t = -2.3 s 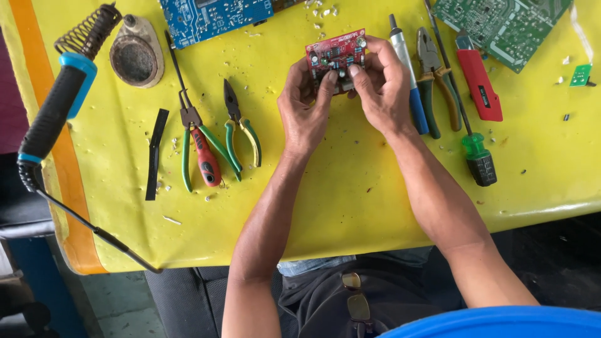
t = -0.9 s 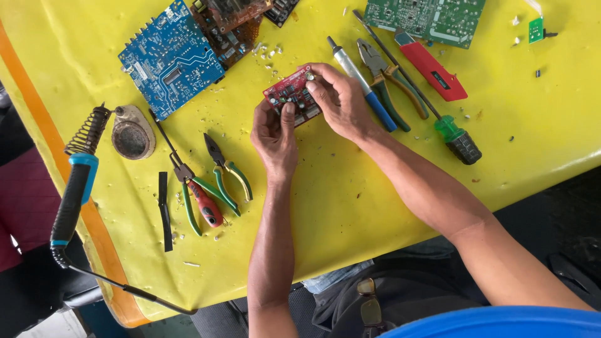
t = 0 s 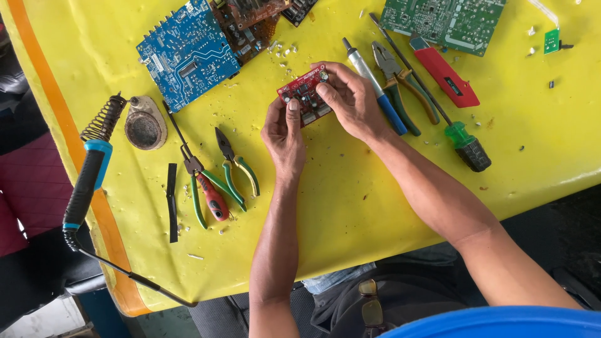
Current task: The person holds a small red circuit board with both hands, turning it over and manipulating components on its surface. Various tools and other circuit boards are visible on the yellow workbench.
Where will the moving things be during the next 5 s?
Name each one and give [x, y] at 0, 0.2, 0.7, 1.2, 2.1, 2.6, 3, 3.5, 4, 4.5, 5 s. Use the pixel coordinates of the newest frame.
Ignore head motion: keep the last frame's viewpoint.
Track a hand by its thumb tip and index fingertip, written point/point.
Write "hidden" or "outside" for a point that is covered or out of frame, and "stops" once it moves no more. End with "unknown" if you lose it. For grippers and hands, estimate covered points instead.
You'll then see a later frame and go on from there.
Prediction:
small red circuit board: [307, 96] [309, 95] [307, 98] [305, 99] [305, 92] [307, 93] [305, 91] [296, 89] [302, 95] stops
left hand: [293, 104]/[296, 95] [293, 108]/[297, 93] [301, 106]/[293, 96] [298, 109]/[288, 99] [304, 105]/[290, 87] [307, 107]/[293, 91] [307, 107]/[294, 89] [300, 104]/[272, 85] [299, 102]/[283, 87] stops
right hand: [319, 89]/[311, 71] [319, 87]/[312, 69] [322, 91]/[317, 70] [318, 94]/[314, 73] [326, 84]/[316, 64] [324, 87]/[317, 67] [319, 91]/[312, 67] [311, 98]/[316, 56] [314, 89]/[318, 64] stops

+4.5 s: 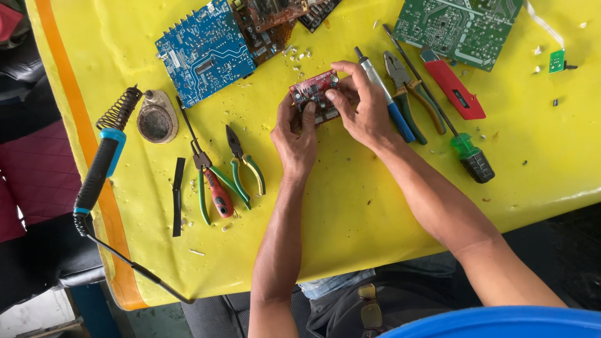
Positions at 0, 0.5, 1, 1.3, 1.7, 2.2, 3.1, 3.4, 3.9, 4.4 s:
left hand: [310, 105]/[300, 92] [308, 106]/[299, 90] [303, 104]/[297, 92] [302, 105]/[299, 93] [310, 105]/[303, 92] [314, 110]/[302, 92] [308, 114]/[292, 84] [299, 107]/[286, 84] stops
right hand: [327, 90]/[332, 69] [328, 92]/[329, 68] [330, 89]/[331, 68] [330, 92]/[332, 63] [329, 93]/[329, 64] [335, 87]/[343, 53] [331, 89]/[335, 62] [330, 96]/[337, 57] [340, 95]/[331, 67] [349, 96]/[337, 65]

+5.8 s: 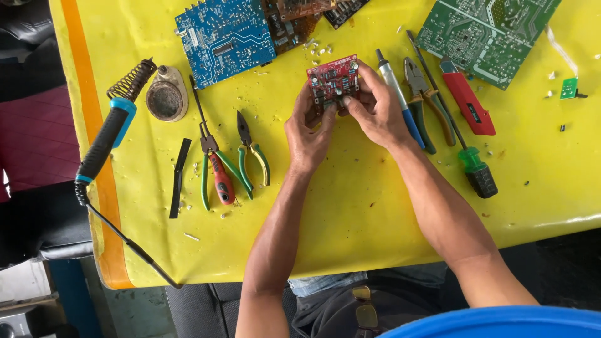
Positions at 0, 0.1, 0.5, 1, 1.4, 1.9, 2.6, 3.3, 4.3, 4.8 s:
left hand: [334, 108]/[310, 81] [333, 106]/[313, 81] [340, 110]/[315, 80] [336, 109]/[309, 81] [331, 105]/[311, 79] [330, 105]/[309, 79] [331, 103]/[315, 81] [332, 102]/[315, 83] [327, 104]/[316, 88] [331, 105]/[320, 95]
right hand: [343, 98]/[346, 64] [343, 98]/[346, 64] [344, 101]/[350, 59] [341, 104]/[350, 59] [342, 102]/[354, 56] [345, 98]/[351, 54] [351, 94]/[355, 59] [348, 94]/[351, 56] [361, 84]/[352, 65] [359, 89]/[350, 76]

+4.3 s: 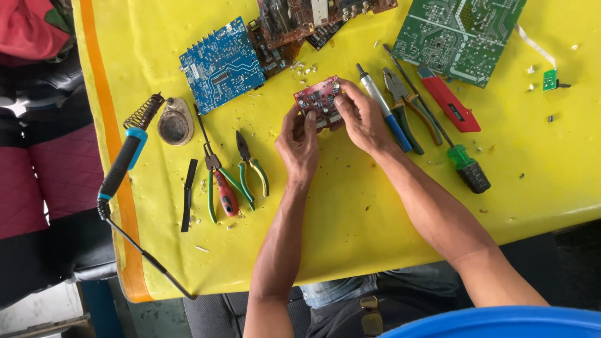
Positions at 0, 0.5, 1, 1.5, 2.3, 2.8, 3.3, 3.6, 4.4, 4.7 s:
right hand: [342, 95]/[333, 79] [341, 100]/[334, 89] [334, 102]/[329, 89] [331, 103]/[327, 84] [332, 106]/[326, 75] [332, 106]/[326, 76] [335, 109]/[331, 74] [337, 109]/[334, 73] [331, 107]/[334, 72] [332, 107]/[330, 74]

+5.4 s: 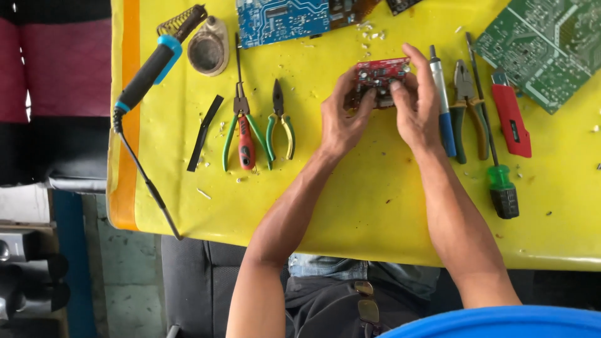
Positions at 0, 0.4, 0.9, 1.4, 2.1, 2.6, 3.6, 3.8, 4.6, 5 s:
right hand: [400, 79]/[405, 50] [389, 87]/[400, 50] [396, 87]/[410, 49] [400, 84]/[413, 50] [398, 85]/[409, 50] [411, 85]/[413, 50] [391, 83]/[409, 46] [392, 82]/[408, 45] [401, 81]/[408, 46] [400, 86]/[408, 50]

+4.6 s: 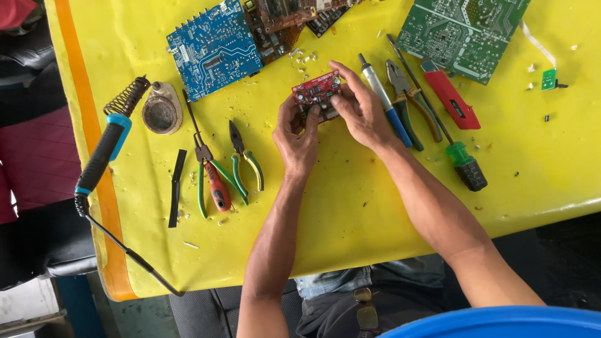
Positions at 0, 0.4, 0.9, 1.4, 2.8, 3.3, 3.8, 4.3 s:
right hand: [334, 96]/[332, 63] [340, 98]/[334, 66] [340, 94]/[335, 65] [338, 92]/[333, 66] [333, 96]/[334, 82] [335, 100]/[331, 84] [336, 99]/[326, 85] [334, 103]/[324, 83]

